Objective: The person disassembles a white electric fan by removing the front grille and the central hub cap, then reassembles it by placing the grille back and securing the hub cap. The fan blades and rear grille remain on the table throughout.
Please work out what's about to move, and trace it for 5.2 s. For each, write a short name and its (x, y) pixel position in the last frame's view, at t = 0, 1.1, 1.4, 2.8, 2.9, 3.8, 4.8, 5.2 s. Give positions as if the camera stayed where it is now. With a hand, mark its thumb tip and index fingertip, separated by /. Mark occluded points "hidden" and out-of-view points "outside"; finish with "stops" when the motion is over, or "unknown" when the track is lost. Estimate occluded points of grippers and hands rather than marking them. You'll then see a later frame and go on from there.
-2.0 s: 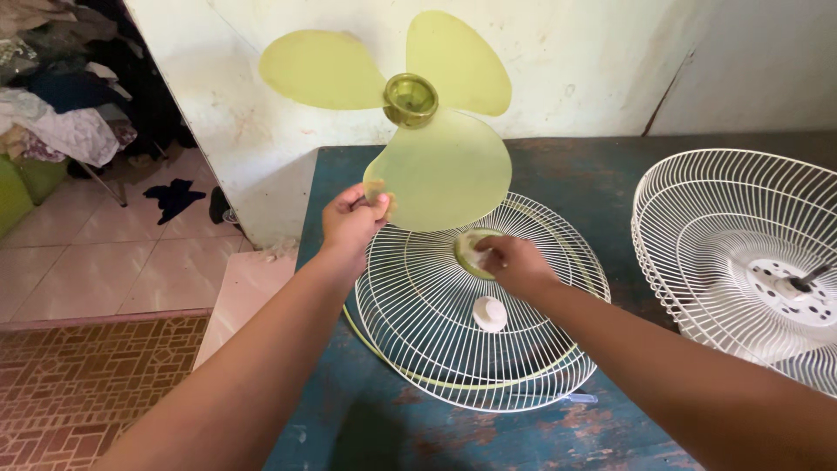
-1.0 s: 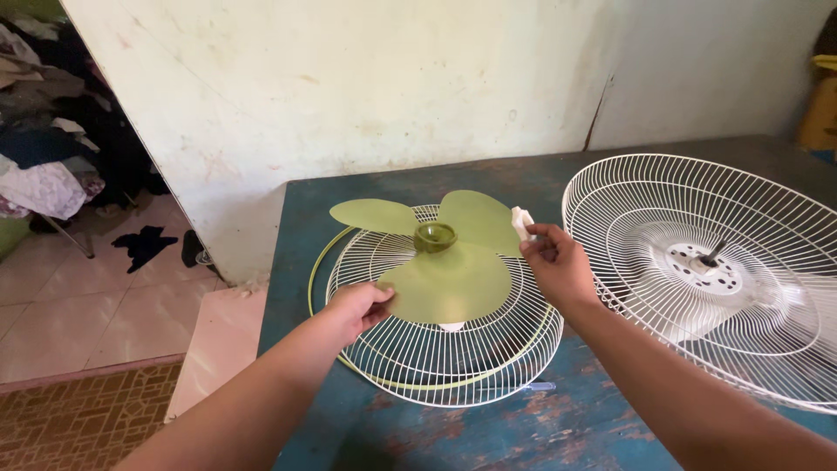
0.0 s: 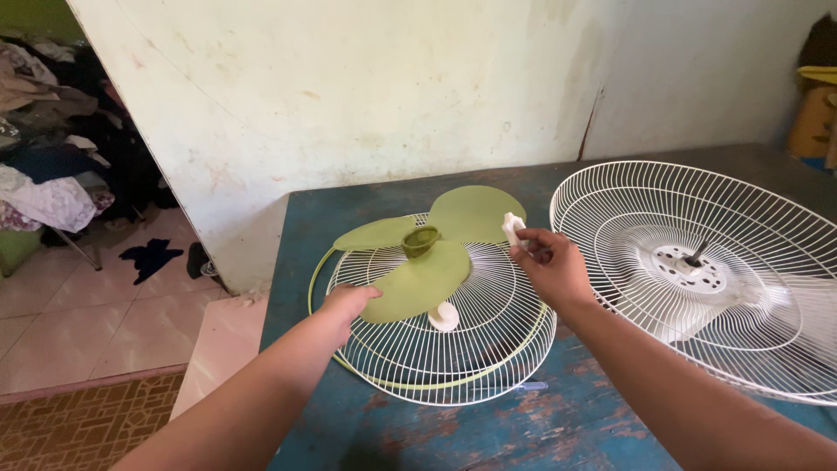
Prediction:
white plastic grille lock nut: (514, 229) (523, 213) (552, 201) (782, 234) (774, 236) (762, 246) (677, 265) (677, 266)
white wire rear fan grille: (688, 270) (688, 270) (688, 270) (664, 272) (661, 272) (654, 276) (635, 283) (636, 284)
left hand: (378, 293)/(366, 295) (422, 250)/(412, 226) (448, 228)/(439, 200) (692, 254)/(677, 228) (693, 256)/(680, 230) (680, 252)/(674, 228) (661, 284)/(650, 256) (663, 292)/(652, 257)
right hand: (511, 251)/(517, 237) (519, 235)/(529, 221) (546, 219)/(558, 207) (774, 245)/(811, 211) (765, 248)/(800, 210) (756, 255)/(780, 215) (687, 285)/(677, 254) (691, 286)/(682, 259)

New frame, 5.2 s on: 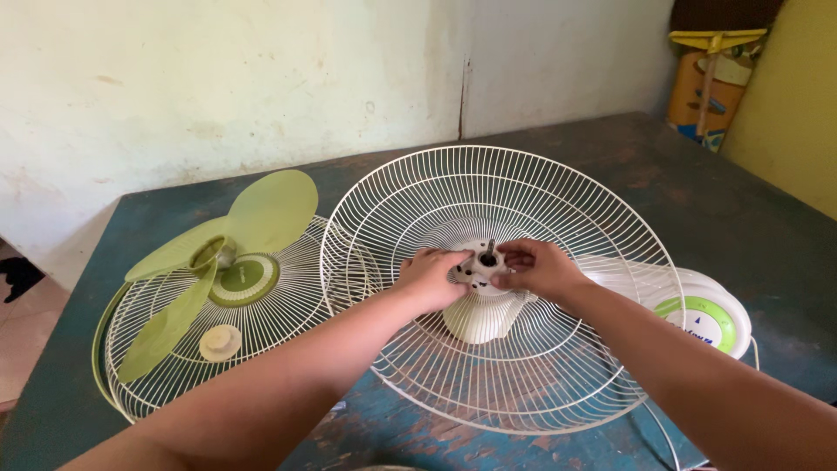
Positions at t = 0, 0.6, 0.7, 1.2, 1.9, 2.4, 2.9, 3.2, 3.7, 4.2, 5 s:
left hand: (472, 291)/(469, 252) (471, 292)/(462, 251) (470, 293)/(461, 252) (474, 300)/(459, 249) (484, 291)/(470, 244) (483, 284)/(465, 264) (487, 283)/(475, 252) (482, 270)/(479, 253) (492, 286)/(481, 249) (491, 284)/(484, 245) (502, 284)/(483, 250)
right hand: (495, 284)/(497, 252) (511, 290)/(505, 261) (510, 288)/(505, 274) (509, 283)/(511, 267) (526, 294)/(526, 261) (521, 310)/(520, 268) stops

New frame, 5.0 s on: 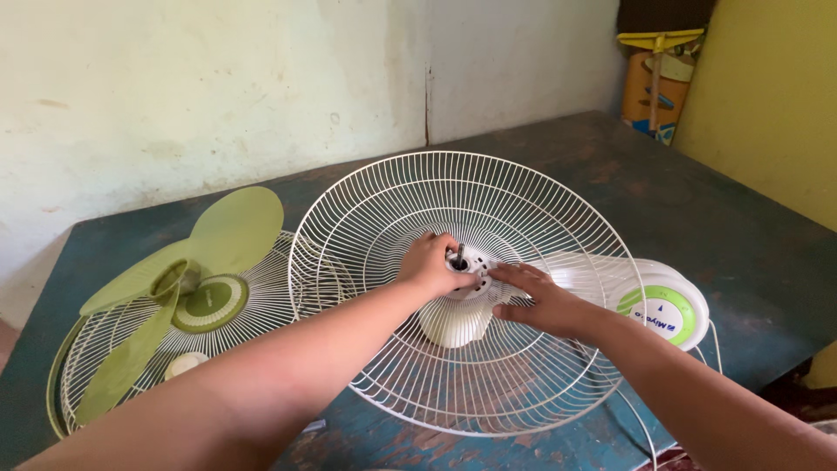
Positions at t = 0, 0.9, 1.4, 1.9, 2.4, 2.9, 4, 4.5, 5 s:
left hand: (475, 285)/(455, 253) (470, 289)/(459, 257) (456, 290)/(449, 252) (455, 284)/(438, 259) (456, 289)/(444, 254) (460, 293)/(445, 258) (455, 287)/(451, 256) (451, 279)/(441, 262) (447, 283)/(442, 261)
right hand: (492, 313)/(491, 271) (493, 312)/(493, 273) (492, 314)/(485, 265) (488, 314)/(476, 275) (490, 314)/(473, 279) (487, 313)/(474, 274) (487, 316)/(474, 262) stops

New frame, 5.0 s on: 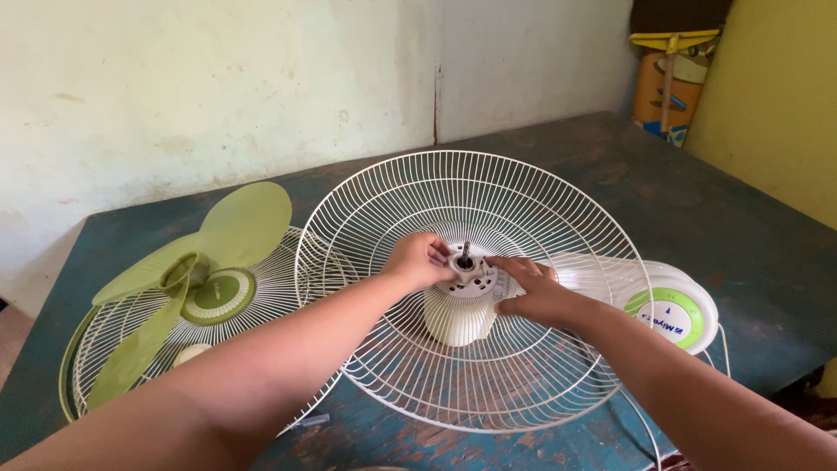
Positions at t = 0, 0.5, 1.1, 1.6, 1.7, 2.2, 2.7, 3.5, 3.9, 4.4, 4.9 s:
white fan motor body with green-ringed base: (585, 279) (585, 279) (585, 279) (585, 279) (585, 279) (585, 279) (585, 279) (585, 279) (585, 279) (585, 279) (578, 294)
left hand: (455, 281)/(450, 259) (461, 288)/(455, 257) (462, 286)/(455, 260) (466, 286)/(449, 261) (469, 290)/(451, 260) (456, 304)/(439, 250) (455, 313)/(438, 249) (456, 309)/(438, 248) (455, 310)/(437, 248) (458, 310)/(436, 249) (463, 323)/(437, 252)
right hand: (496, 316)/(486, 260) (496, 315)/(488, 259) (498, 315)/(485, 261) (500, 315)/(485, 259) (499, 315)/(481, 256) (470, 287)/(464, 246) (464, 288)/(472, 264) (473, 293)/(459, 261) (465, 290)/(464, 258) (463, 291)/(473, 250) (462, 300)/(477, 260)

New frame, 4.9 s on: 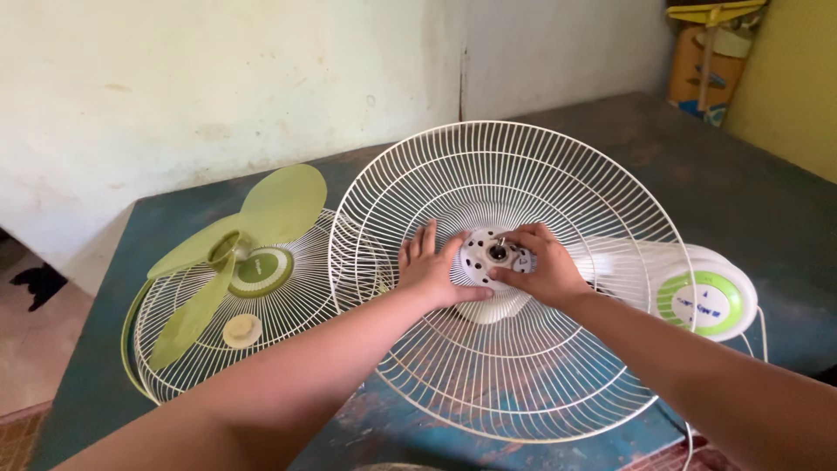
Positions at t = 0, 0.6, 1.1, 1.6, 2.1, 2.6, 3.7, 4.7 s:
white fan motor body with green-ringed base: (612, 268) (605, 281) (596, 273) stops
left hand: (492, 301)/(465, 232) (478, 319)/(466, 227) (477, 320)/(467, 228) (477, 324)/(465, 227) (473, 320)/(462, 228) (474, 320)/(465, 233) (473, 302)/(483, 256) (474, 296)/(475, 260)
right hand: (491, 278)/(506, 239) (488, 295)/(501, 254) (479, 287)/(512, 261) (490, 300)/(489, 247) (484, 299)/(493, 253) (491, 292)/(509, 257) (483, 293)/(514, 260) (490, 289)/(510, 251)

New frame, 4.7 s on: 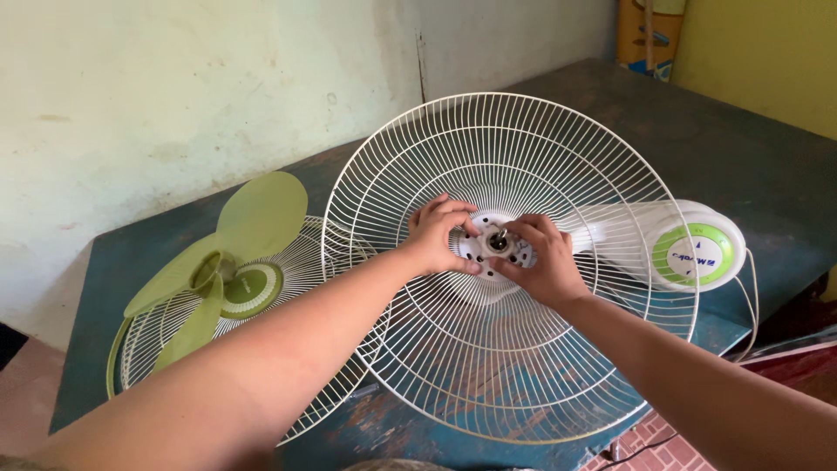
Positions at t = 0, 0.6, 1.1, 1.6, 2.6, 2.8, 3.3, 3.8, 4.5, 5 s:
left hand: (476, 276)/(471, 241) (475, 280)/(481, 234) (475, 281)/(482, 231) (478, 283)/(485, 217) (474, 281)/(473, 238) (475, 283)/(482, 223) (475, 282)/(477, 237) (477, 283)/(480, 233) (475, 282)/(475, 238) (474, 281)/(474, 237)

